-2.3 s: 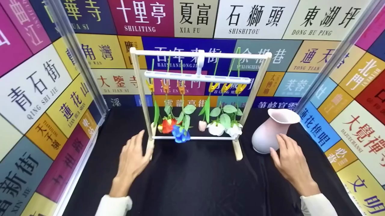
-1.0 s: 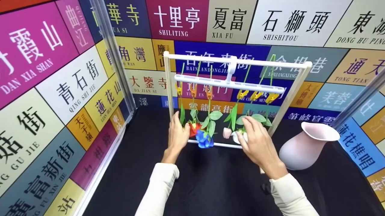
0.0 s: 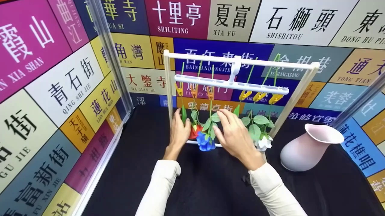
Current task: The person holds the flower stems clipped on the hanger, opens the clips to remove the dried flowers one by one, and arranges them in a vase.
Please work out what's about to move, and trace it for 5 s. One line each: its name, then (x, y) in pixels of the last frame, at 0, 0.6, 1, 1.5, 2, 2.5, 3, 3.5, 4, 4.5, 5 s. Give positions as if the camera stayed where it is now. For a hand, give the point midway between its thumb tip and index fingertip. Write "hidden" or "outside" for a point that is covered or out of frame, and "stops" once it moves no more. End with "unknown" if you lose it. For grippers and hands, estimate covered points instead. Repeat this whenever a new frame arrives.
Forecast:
pale yellow tulip: (183, 114) (184, 116) (184, 119) (181, 111) (176, 84) (178, 85) (194, 152) (185, 139) (183, 145) (182, 148) (180, 149)
left hand: (188, 111) (189, 113) (191, 116) (194, 121) (196, 122) (196, 123) (196, 127) (194, 136) (192, 143) (191, 144) (191, 147)
right hand: (219, 116) (203, 110) (192, 104) (186, 101) (184, 101) (185, 102) (185, 103) (184, 103) (184, 105) (187, 110) (179, 128)

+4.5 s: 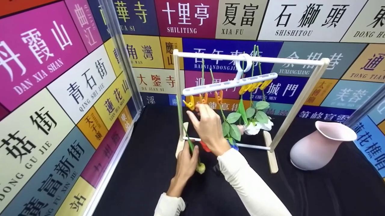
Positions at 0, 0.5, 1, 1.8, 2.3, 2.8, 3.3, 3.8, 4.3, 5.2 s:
pale yellow tulip: (191, 144) (189, 145) (189, 148) (200, 155) (204, 155) (226, 145) (248, 141) (286, 117) (334, 100) (337, 105)
left hand: (200, 141) (200, 143) (200, 146) (203, 146) (196, 144) (198, 141) (198, 140) (199, 135) (201, 131) (200, 128)
right hand: (196, 107) (188, 124) (186, 141) (199, 142) (209, 138) (236, 128) (268, 123) (309, 111) (339, 107) (339, 115)

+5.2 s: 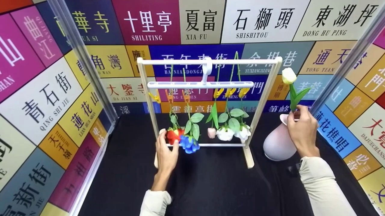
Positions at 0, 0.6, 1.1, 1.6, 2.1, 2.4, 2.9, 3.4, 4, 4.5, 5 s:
pale yellow tulip: (294, 98) (287, 105) (280, 107) (276, 110) (274, 113) stops
left hand: (175, 133) (176, 129) (176, 123) (177, 121) (178, 120) (179, 121) (180, 120) (182, 122) (183, 124) (183, 126) (184, 127)
right hand: (297, 107) (292, 114) (290, 117) (290, 121) (289, 121) (289, 122) (288, 117) (284, 107) (248, 101) (216, 103) (191, 104)

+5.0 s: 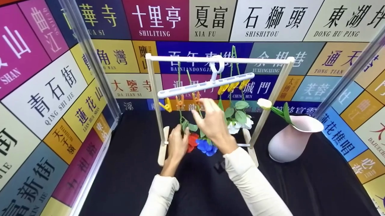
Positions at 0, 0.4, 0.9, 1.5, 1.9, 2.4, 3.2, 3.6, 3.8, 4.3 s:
red rose: (188, 132) (187, 134) (188, 136) (189, 137) (189, 141) (188, 148) (185, 151) (185, 152) (185, 154) (185, 157)
left hand: (190, 126) (191, 127) (192, 130) (193, 131) (193, 135) (192, 143) (191, 146) (191, 147) (190, 148) (189, 152)
right hand: (200, 103) (188, 101) (184, 100) (186, 101) (186, 102) (185, 103) (185, 113) (182, 122) (181, 127) (183, 137)

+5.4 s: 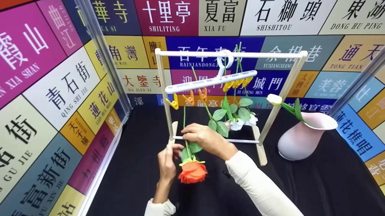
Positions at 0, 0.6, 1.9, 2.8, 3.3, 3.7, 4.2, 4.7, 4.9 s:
red rose: (189, 156) (201, 143) (268, 82) (340, 75) (350, 78) (333, 90) (320, 99) (312, 105) (310, 105)
blue rose: (215, 125) (215, 125) (224, 126) (229, 125) stops
left hand: (180, 144) (181, 135) (217, 119) (222, 122) (221, 122) stops
right hand: (189, 135) (200, 131) (265, 97) (335, 86) (348, 88) (335, 98) (324, 108) (320, 115) (319, 115)

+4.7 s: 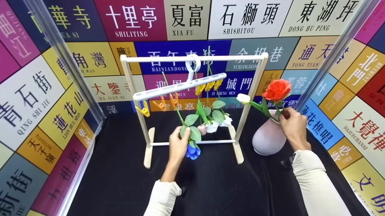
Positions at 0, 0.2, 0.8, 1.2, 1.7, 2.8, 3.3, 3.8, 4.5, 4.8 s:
right hand: (285, 110) (284, 111) (281, 113) (286, 111) (291, 97) (213, 95) (190, 99) (179, 98) stops

